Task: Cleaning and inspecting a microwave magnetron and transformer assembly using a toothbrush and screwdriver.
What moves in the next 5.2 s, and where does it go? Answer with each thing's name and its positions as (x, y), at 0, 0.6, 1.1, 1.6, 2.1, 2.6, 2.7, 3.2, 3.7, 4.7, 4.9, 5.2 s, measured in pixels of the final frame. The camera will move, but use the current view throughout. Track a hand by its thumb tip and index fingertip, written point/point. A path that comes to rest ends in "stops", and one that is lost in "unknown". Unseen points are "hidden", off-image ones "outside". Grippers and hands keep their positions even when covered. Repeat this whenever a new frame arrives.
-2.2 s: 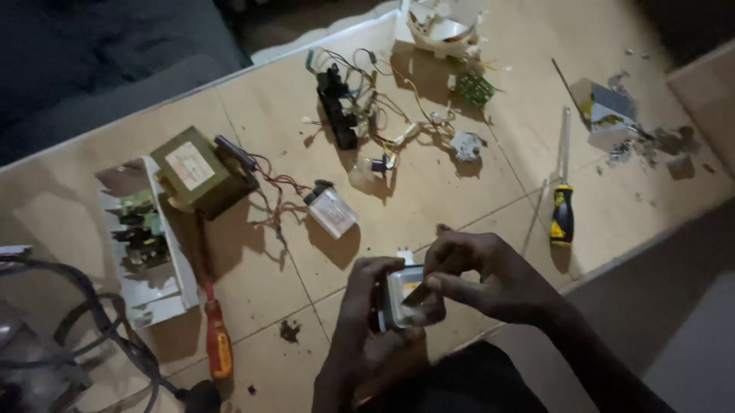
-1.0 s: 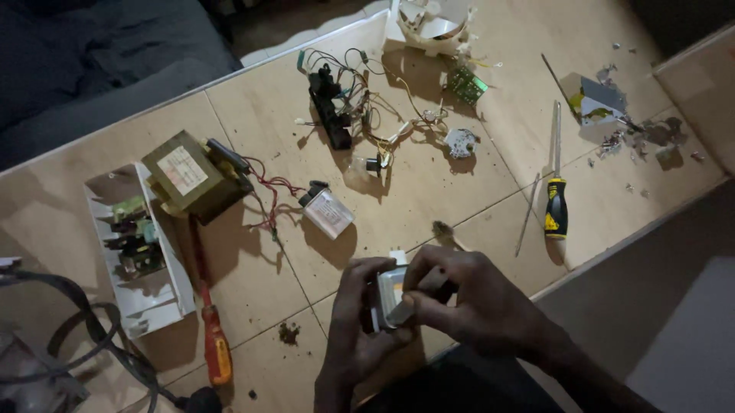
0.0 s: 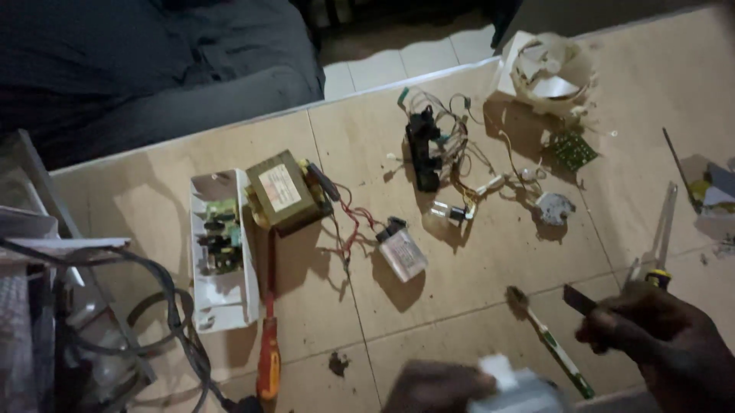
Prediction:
silver microwave magnetron with label: (517, 396) (477, 393) (492, 394) (485, 390) (480, 384) (476, 367) (477, 373) (484, 374) (475, 384) (492, 383) stops
small flat metal blade: (581, 302) outside (522, 412) (506, 396) (494, 370) (504, 373) (501, 371) (508, 371) (521, 370) (519, 403) (511, 392) (507, 385)
left hand: (456, 406)/(456, 392) outside/(442, 364) outside/(458, 357) (498, 411)/(451, 358) (488, 411)/(471, 358) (492, 389)/(456, 337) (490, 380)/(459, 335) (497, 389)/(464, 334) (495, 406)/(455, 350) outside/(479, 347) outside/(478, 347) outside/(477, 350)
right hand: (608, 317)/(609, 316) outside outside (524, 401)/(538, 394) (500, 380)/(505, 389) (503, 377)/(507, 384) (498, 372)/(502, 379) (510, 375)/(513, 376) (532, 374)/(530, 371) (524, 401)/(524, 403) (521, 395)/(516, 393) (514, 391)/(511, 392)

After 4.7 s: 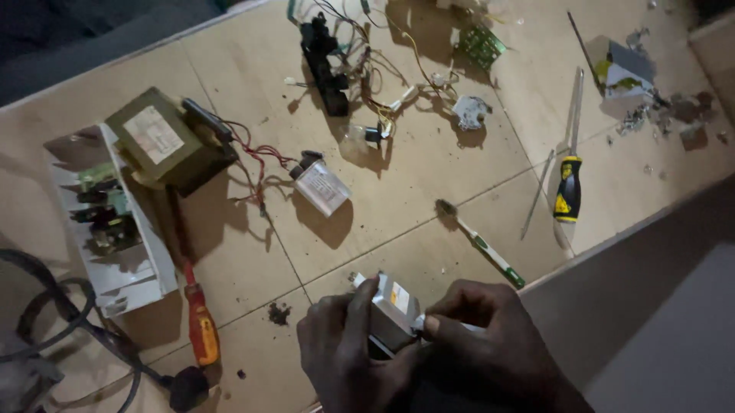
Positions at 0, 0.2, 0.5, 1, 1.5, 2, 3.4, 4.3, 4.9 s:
small flat metal blade: (425, 325) (417, 316) (415, 310) (417, 314) (425, 331) (397, 304) (408, 316) (413, 311) (419, 321)
left hand: (420, 339)/(374, 278) (415, 337)/(375, 278) (413, 341)/(374, 282) (415, 342)/(378, 283) (419, 341)/(380, 283) (411, 336)/(376, 285) (404, 330)/(375, 284) (412, 340)/(378, 283) (412, 341)/(376, 282)
right hand: (428, 322)/(432, 324) (424, 317)/(423, 316) (420, 315)/(420, 316) (419, 318)/(419, 313) (422, 329)/(432, 330) (405, 315)/(410, 314) (408, 316)/(413, 314) (412, 315)/(416, 315) (420, 324)/(418, 317)

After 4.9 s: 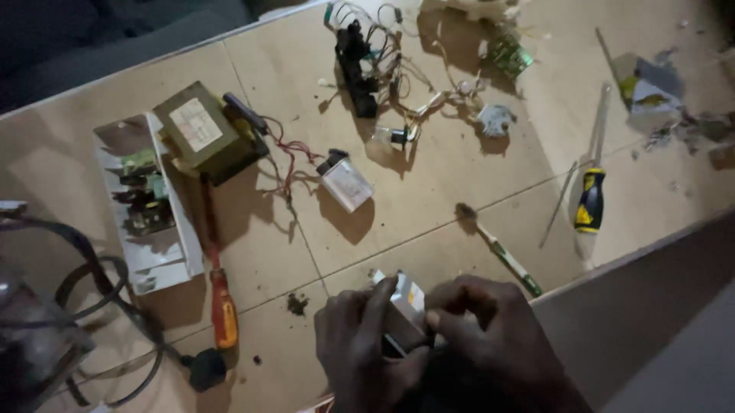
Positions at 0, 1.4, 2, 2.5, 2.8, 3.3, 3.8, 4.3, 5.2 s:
silver microwave magnetron with label: (404, 311) (395, 315) (394, 318) (390, 316) (395, 318) (393, 318) (391, 317) stops
small flat metal blade: (427, 318) (396, 297) (395, 305) (397, 309) (399, 309) (402, 310) (396, 310) (391, 301) (389, 298)
left hand: (420, 337)/(388, 277) (410, 336)/(384, 278) (400, 330)/(384, 285) (409, 327)/(382, 287) (410, 341)/(383, 289) (408, 343)/(381, 289) (404, 344)/(380, 288) (400, 321)/(378, 291) (391, 327)/(379, 279)
right hand: (429, 321)/(426, 314) (412, 315)/(420, 299) (411, 316)/(421, 305) (407, 304)/(416, 302) (411, 310)/(416, 301) (409, 312)/(419, 308) (404, 312)/(413, 311) (399, 306)/(404, 303) (401, 313)/(409, 301)

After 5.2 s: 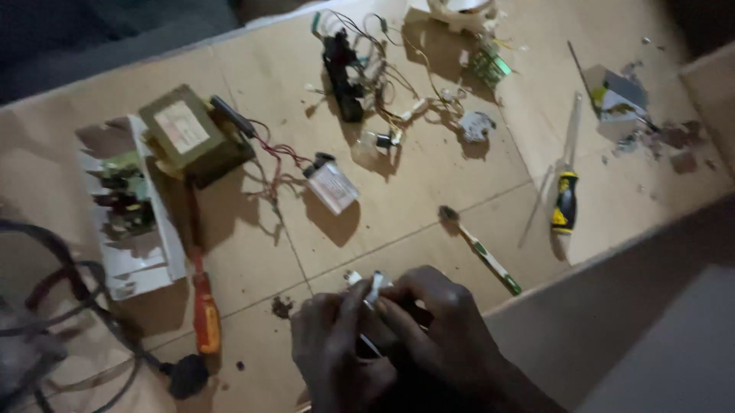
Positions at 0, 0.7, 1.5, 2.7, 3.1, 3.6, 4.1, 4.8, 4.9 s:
silver microwave magnetron with label: (373, 313) (371, 307) (388, 303) (378, 305) (381, 314) (381, 310) (381, 308) stops
small flat metal blade: (374, 297) (372, 282) (409, 318) (376, 285) (389, 290) (391, 310) (421, 303) (407, 317) (401, 305)
left hand: (377, 325)/(363, 279) (384, 334)/(368, 277) (398, 317)/(365, 264) (390, 325)/(370, 274) (394, 325)/(368, 282) (398, 331)/(368, 276) (407, 320)/(362, 274) stops
right hand: (386, 311)/(394, 299) (388, 300)/(398, 292) (414, 326)/(420, 309) (393, 302)/(407, 300) (394, 291)/(402, 290) (404, 321)/(409, 316) (423, 307)/(433, 310) (407, 318)/(414, 314) (412, 317)/(417, 310)

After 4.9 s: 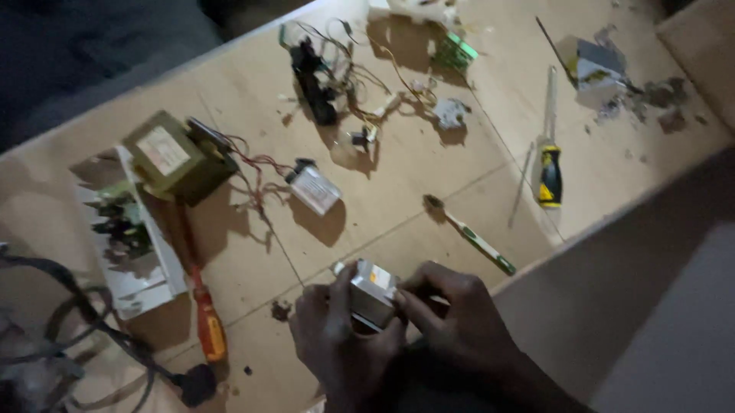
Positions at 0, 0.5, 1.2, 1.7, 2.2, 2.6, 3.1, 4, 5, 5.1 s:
small flat metal blade: (394, 294) (402, 303) (398, 265) (389, 300) (377, 293) (377, 290) (380, 283) (378, 285) stops
left hand: (396, 306)/(353, 263) (398, 308)/(359, 265) (393, 305)/(340, 271) (396, 306)/(342, 264) (388, 300)/(343, 264) (387, 303)/(344, 265) (388, 304)/(343, 270) stops
right hand: (404, 304)/(410, 297) (405, 308)/(414, 305) (401, 269)/(407, 267) (395, 299)/(401, 284) (383, 297)/(396, 286) (384, 300)/(395, 293) (387, 294)/(398, 291) (384, 298)/(403, 298) (383, 297)/(393, 300) (380, 291)/(392, 288)

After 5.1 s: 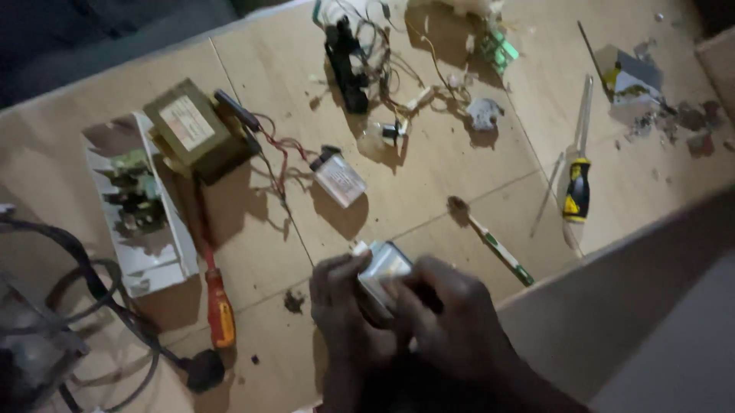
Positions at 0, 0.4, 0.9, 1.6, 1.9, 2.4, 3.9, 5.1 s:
silver microwave magnetron with label: (384, 280) (383, 281) (384, 283) (384, 280) (394, 286) (390, 268) (398, 285) (393, 271)
small flat metal blade: (389, 280) (385, 283) (383, 289) (392, 254) (430, 228) (429, 254) (420, 226) (422, 223)
left hand: (403, 297)/(363, 262) (403, 292)/(362, 258) (387, 283)/(365, 262) (405, 291)/(365, 260) (411, 300)/(369, 259) (417, 279)/(361, 238) (389, 296)/(368, 258) (404, 288)/(358, 235)
right hand: (396, 285)/(407, 283) (393, 291)/(403, 291) (391, 294)/(405, 292) (399, 269)/(413, 274) (430, 232)/(442, 230) (434, 271)/(436, 256) (436, 230)/(434, 225) (438, 233)/(439, 217)

